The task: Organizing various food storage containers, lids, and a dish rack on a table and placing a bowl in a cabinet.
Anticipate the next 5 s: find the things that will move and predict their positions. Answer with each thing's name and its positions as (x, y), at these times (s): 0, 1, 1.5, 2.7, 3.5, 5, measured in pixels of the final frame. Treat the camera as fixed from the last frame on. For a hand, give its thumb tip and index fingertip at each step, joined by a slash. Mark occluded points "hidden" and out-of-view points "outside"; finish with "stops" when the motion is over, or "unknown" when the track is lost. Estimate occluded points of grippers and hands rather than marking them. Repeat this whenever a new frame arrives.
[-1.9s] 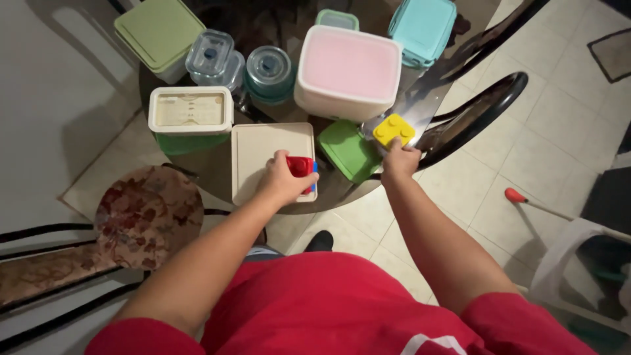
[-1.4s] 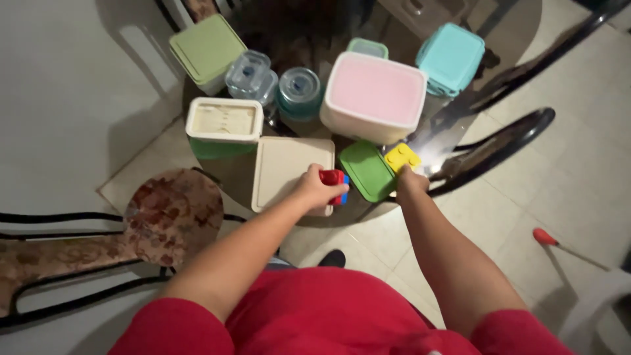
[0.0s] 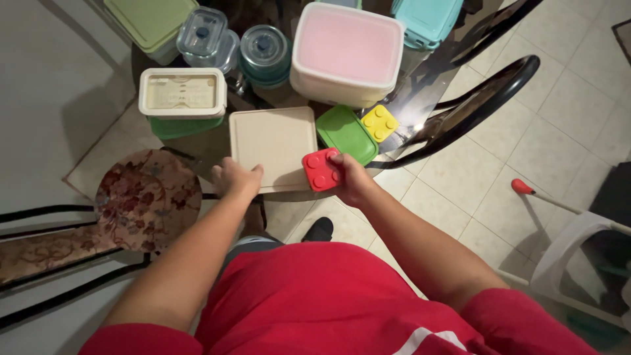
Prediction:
red toy-brick-shaped container: (321, 170) (329, 157) (258, 176) (245, 182) (245, 182) hidden
yellow toy-brick-shaped container: (380, 122) (380, 122) (380, 122) (366, 124) (281, 177) hidden
beige square lid: (273, 149) (233, 134) (185, 125) (200, 122) (164, 121) (238, 167)
left hand: (262, 167)/(228, 163) (199, 146)/(205, 156) (161, 140)/(176, 139) (182, 131)/(192, 142) (157, 128)/(176, 138) (217, 178)/(213, 168)
right hand: (335, 156)/(323, 158) (340, 145)/(336, 145) (258, 162)/(259, 152) (355, 123)/(375, 127) (280, 166)/(294, 156) (294, 169)/(296, 167)

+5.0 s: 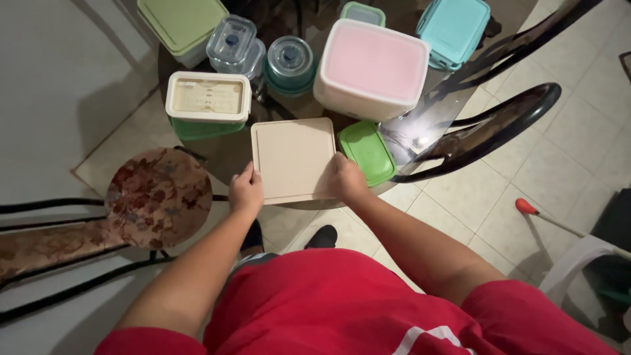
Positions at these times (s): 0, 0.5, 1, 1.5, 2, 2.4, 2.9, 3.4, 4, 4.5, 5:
beige square lid: (294, 161) (290, 160) (292, 160) (292, 157) (288, 158) (290, 158) (292, 164) (299, 172) (302, 170) (293, 174) (293, 155)
left hand: (256, 173)/(251, 162) (253, 171)/(248, 176) (254, 170)/(249, 175) (253, 162)/(244, 155) (271, 146)/(253, 115) (270, 144)/(251, 113) (240, 125)/(236, 129) (247, 153)/(246, 157) (249, 148)/(247, 153) (245, 160)/(247, 180) (263, 161)/(261, 158)
right hand: (334, 167)/(335, 165) (329, 167)/(336, 148) (332, 167)/(336, 147) (327, 158)/(326, 132) (296, 142)/(310, 111) (296, 141)/(309, 110) (294, 137)/(297, 108) (302, 112)/(309, 119) (305, 110)/(311, 116) (307, 140)/(315, 136) (326, 142)/(318, 145)

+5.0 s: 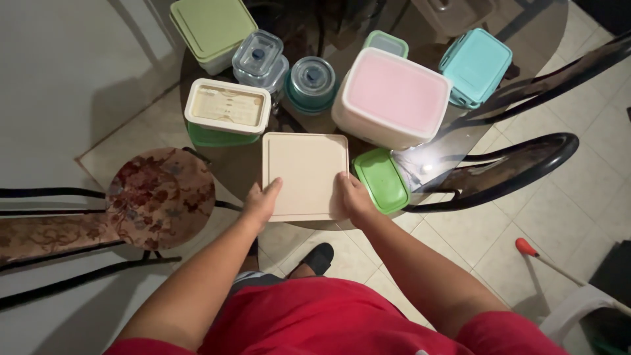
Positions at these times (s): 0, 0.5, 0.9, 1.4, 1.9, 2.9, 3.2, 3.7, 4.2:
light green square lid: (213, 22) (213, 22) (213, 22) (213, 22) (213, 22) (213, 22) (213, 22) (213, 22) (208, 10)
nested translucent square containers: (219, 63) (219, 63) (219, 63) (219, 63) (219, 63) (219, 63) (219, 63) (219, 63) (215, 45)
left hand: (281, 181)/(278, 177) (288, 178)/(275, 178) (286, 180)/(269, 185) (290, 181)/(268, 159) (312, 186)/(309, 153) (297, 162)/(306, 143) (261, 113)/(264, 108) (178, 47)/(178, 63) (189, 25)/(186, 38)
right hand: (344, 173)/(335, 175) (343, 176)/(343, 179) (342, 173)/(344, 175) (333, 182)/(353, 162) (319, 166)/(338, 138) (329, 160)/(338, 134) (302, 140)/(308, 124) (261, 39)/(260, 40) (267, 58)/(266, 58)

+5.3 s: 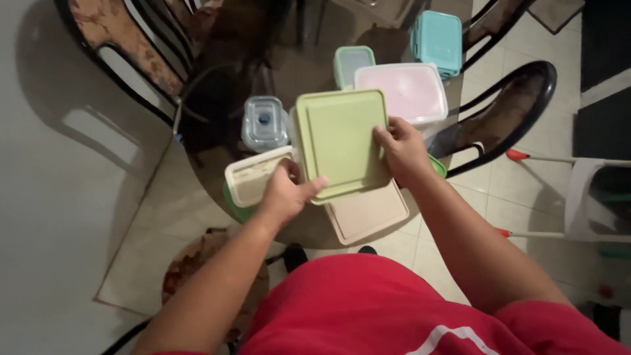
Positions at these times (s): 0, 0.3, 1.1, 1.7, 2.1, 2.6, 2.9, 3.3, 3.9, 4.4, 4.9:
light green square lid: (345, 143) (377, 174) (377, 190) (403, 179) (410, 180) (391, 182) (391, 180) (391, 189) (393, 199) (393, 199) (389, 204)
nested translucent square containers: (330, 151) (363, 178) (366, 195) (366, 180) (366, 180) (372, 188) (373, 187) hidden hidden hidden hidden
left hand: (322, 181)/(303, 172) (337, 185)/(336, 186) (360, 212)/(343, 200) (398, 210)/(384, 189) (407, 211)/(388, 186) (360, 207)/(353, 196) (370, 207)/(365, 205) (370, 207)/(354, 205) (376, 213)/(360, 215) (383, 212)/(378, 219) (361, 207)/(356, 212)
right hand: (376, 128)/(375, 121) (412, 168)/(411, 168) (421, 188)/(419, 186) (430, 181)/(419, 185) (435, 181)/(424, 185) (427, 178)/(423, 178) (427, 176)/(423, 172) (439, 190)/(434, 182) (431, 181)/(429, 174) (423, 179)/(420, 174) (426, 185)/(427, 184)

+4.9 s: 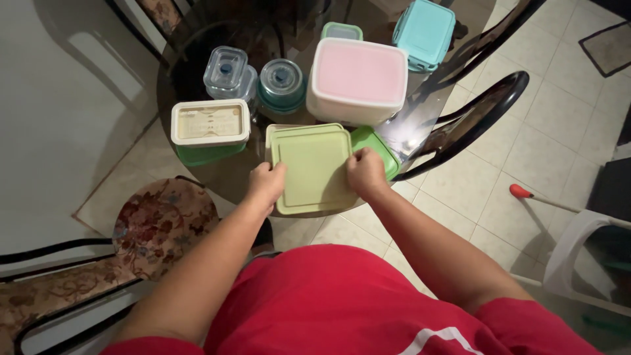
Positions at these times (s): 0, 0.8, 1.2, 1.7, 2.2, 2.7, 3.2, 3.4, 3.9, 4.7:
light green square lid: (314, 171) (389, 168) (370, 159) stops
light green square lid: (308, 128) (306, 156) (275, 153) (278, 151) (298, 166) (294, 172) (295, 170) (293, 168) (299, 169) (307, 164)
nested translucent square containers: hidden (308, 165) (299, 155) (300, 154) (333, 168) (302, 176) (298, 177) (296, 174) (302, 174) (284, 163)
left hand: (281, 165)/(279, 172) (269, 164)/(268, 168) (266, 171)/(273, 173) (268, 167)/(276, 170) (266, 167)/(265, 169) (260, 169)/(253, 176) (266, 176)/(261, 180) (266, 176)/(260, 176) (273, 176)/(264, 174) (277, 159)/(271, 152)
right hand: (350, 157)/(353, 158) (375, 161)/(356, 166) (407, 156)/(401, 159) (393, 168)/(397, 165) (339, 153)/(341, 140) (335, 156)/(325, 164) (326, 161)/(325, 162) (325, 158)/(325, 162) (328, 160)/(329, 165) (330, 167)/(329, 169)

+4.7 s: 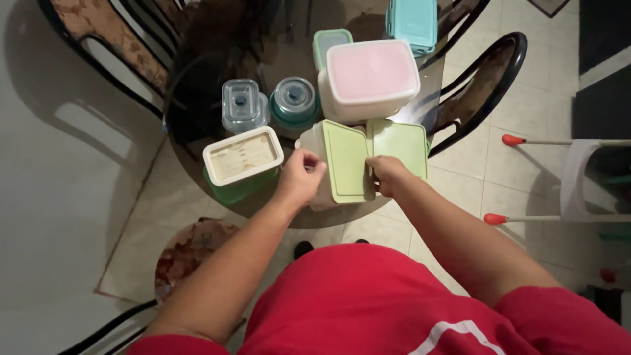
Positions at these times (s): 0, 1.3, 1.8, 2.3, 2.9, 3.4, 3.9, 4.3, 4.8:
light green square lid: (348, 162) (341, 162) (324, 135) (286, 138) (306, 141) (341, 171) (420, 177) stops
nested translucent square containers: (322, 166) (342, 179) (342, 169) (345, 170) (390, 135) (401, 114) (370, 157) (383, 149) (383, 139)
left hand: (324, 165)/(315, 159) (346, 208)/(318, 159) (312, 178)/(305, 158) (295, 174)/(297, 171) (299, 182)/(295, 158) (358, 205)/(333, 172) (380, 154)/(364, 135) (393, 148)/(370, 135) (400, 147)/(355, 112)
right hand: (367, 159)/(365, 161) (375, 139)/(368, 145) (361, 167)/(369, 143) (373, 174)/(382, 173) (421, 138)/(424, 139) (422, 128)/(422, 129) (396, 142)/(388, 137) (388, 137)/(369, 147) (397, 134)/(385, 142)

